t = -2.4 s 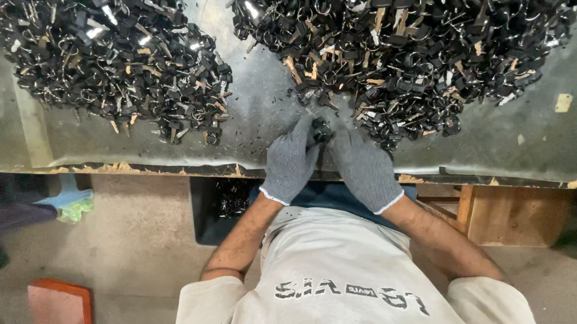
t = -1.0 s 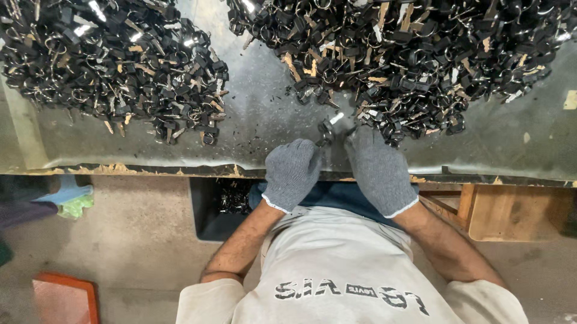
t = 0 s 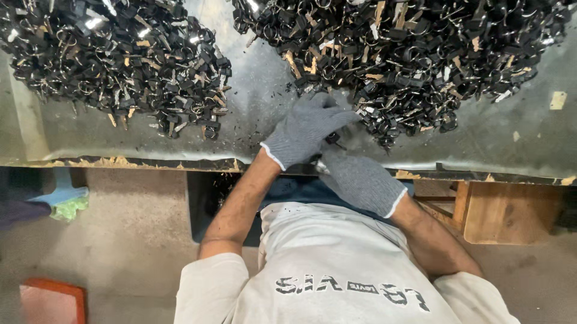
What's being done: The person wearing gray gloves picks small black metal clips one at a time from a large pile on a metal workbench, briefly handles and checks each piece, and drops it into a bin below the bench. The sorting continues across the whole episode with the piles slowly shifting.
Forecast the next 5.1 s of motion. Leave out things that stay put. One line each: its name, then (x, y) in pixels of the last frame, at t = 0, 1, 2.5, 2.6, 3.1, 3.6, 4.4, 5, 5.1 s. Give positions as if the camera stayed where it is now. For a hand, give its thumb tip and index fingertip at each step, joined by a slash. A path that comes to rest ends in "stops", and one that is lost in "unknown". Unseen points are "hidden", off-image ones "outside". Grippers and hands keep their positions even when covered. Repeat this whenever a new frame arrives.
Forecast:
black-headed keys on a ring: hidden hidden hidden hidden hidden (330, 124) (322, 126) (318, 117) (320, 115)
small metal trimming tool: (319, 164) (340, 133) hidden (332, 146) (338, 142) (337, 145) (334, 150) (332, 143) (332, 142)
left hand: (328, 137)/(350, 112) (316, 144)/(318, 129) (324, 156)/(319, 152) (324, 155)/(319, 152) (287, 109)/(269, 100) (329, 143)/(340, 128) (318, 142)/(305, 116) (311, 141)/(314, 134) (312, 135)/(314, 129)
right hand: (324, 176)/(324, 151) (333, 145)/(344, 132) (342, 153)/(347, 139) (331, 164)/(335, 131) (337, 151)/(350, 134) (342, 160)/(351, 140) (333, 159)/(342, 127) (335, 141)/(335, 128) (339, 136)/(340, 111)

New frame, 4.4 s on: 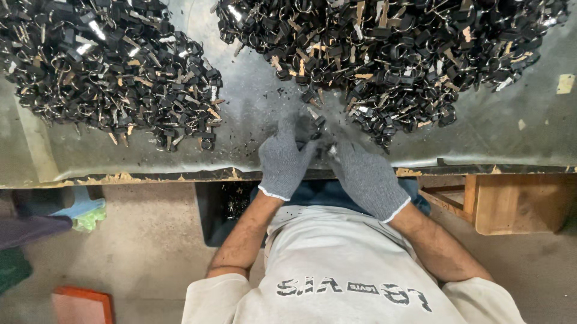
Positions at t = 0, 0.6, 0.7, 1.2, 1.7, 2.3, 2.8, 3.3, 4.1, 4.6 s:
black-headed keys on a ring: (318, 127) (315, 117) (316, 115) (320, 121) (327, 123) (327, 122) (328, 125) (324, 127) (329, 137) (332, 124)
small metal trimming tool: (332, 150) (330, 143) (329, 142) (327, 136) (331, 133) hidden hidden (326, 148) (341, 155) (341, 143)
left hand: (316, 143)/(301, 117) (309, 142)/(312, 135) (309, 135)/(311, 129) (314, 141)/(316, 133) (317, 144)/(317, 134) (314, 147)/(324, 132) (318, 148)/(317, 136) (315, 152)/(324, 132) (309, 148)/(322, 126) (321, 137)/(315, 122)
right hand: (331, 159)/(338, 127) (334, 140)/(333, 127) (337, 135)/(336, 109) (336, 147)/(338, 134) (332, 149)/(337, 135) (340, 151)/(342, 143) (335, 151)/(343, 127) (332, 155)/(342, 143) (340, 161)/(345, 131) (341, 154)/(352, 133)

